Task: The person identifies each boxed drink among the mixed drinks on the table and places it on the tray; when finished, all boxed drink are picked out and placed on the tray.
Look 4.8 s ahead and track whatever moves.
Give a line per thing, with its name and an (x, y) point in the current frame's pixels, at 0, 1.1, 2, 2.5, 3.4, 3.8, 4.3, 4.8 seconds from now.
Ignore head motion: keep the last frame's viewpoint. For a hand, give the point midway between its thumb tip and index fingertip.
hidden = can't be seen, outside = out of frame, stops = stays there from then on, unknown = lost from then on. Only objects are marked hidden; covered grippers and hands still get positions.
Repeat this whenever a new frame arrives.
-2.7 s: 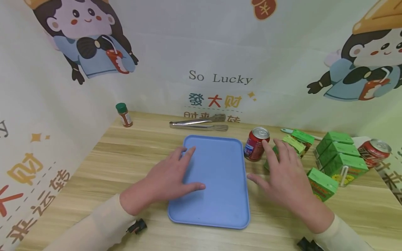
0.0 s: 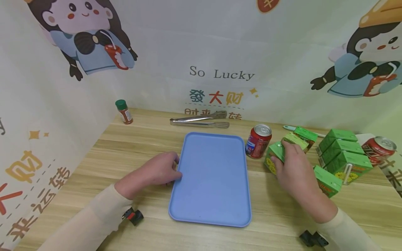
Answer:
green chrysanthemum tea carton: (274, 157) (272, 158) (255, 155) (224, 143) (203, 137) (200, 135) (198, 132) (197, 132)
right hand: (267, 147) (263, 146) (243, 145) (215, 135) (194, 129) (191, 127) (189, 125) (189, 124)

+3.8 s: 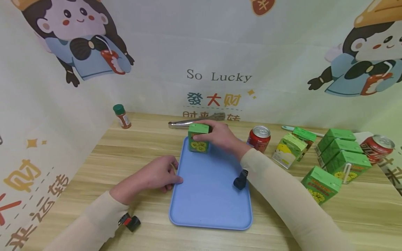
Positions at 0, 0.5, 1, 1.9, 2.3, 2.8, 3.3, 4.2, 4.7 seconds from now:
right hand: (190, 130) (187, 127) (187, 126) (212, 135) (227, 145) (244, 149) (258, 143) (270, 138) (273, 137)

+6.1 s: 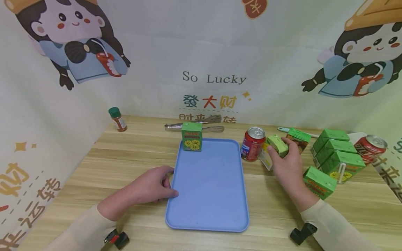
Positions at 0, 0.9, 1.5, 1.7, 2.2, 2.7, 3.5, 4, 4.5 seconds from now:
lime-green and white drink carton: (273, 152) (273, 153) (272, 154) (270, 154) (256, 158) (236, 160) (208, 150) (197, 149) (192, 149)
right hand: (267, 140) (265, 141) (265, 142) (263, 142) (248, 146) (228, 148) (200, 140) (189, 139) (184, 140)

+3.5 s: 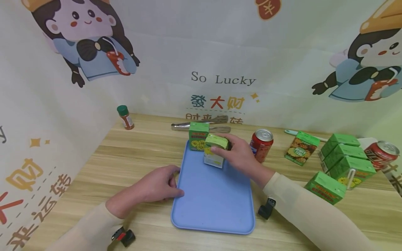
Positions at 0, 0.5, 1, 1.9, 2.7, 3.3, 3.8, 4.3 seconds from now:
lime-green and white drink carton: (215, 151) (204, 149) (199, 149) stops
right hand: (207, 140) (196, 139) (191, 140) (190, 140) (209, 139) (226, 134) (247, 128) (269, 124)

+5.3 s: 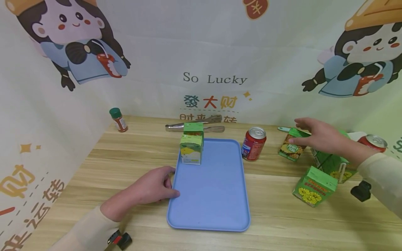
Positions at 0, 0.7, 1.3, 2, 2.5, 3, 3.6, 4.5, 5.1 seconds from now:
green drink carton with brown picture: (294, 144) (293, 145) (293, 145) (291, 145) (291, 139) (288, 132) (277, 141) (225, 160) (204, 166)
left hand: (174, 177) (173, 177) (173, 177) (174, 181) stops
right hand: (282, 129) (280, 133) (281, 136) (281, 136) (280, 130) (278, 124) (263, 132) (215, 153) (193, 159)

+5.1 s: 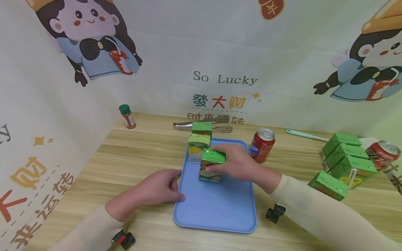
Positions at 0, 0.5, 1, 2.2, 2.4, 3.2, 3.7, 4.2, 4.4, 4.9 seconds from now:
green drink carton with brown picture: (212, 166) (204, 164) (200, 165) (196, 164) stops
left hand: (180, 181) (181, 182) (181, 185) (179, 194) (180, 194) (180, 193) (180, 194) (181, 192) (180, 190) (180, 194)
right hand: (201, 158) (194, 157) (190, 156) (187, 155) (193, 156) (231, 158) (255, 156) (276, 156) (282, 157) (291, 163)

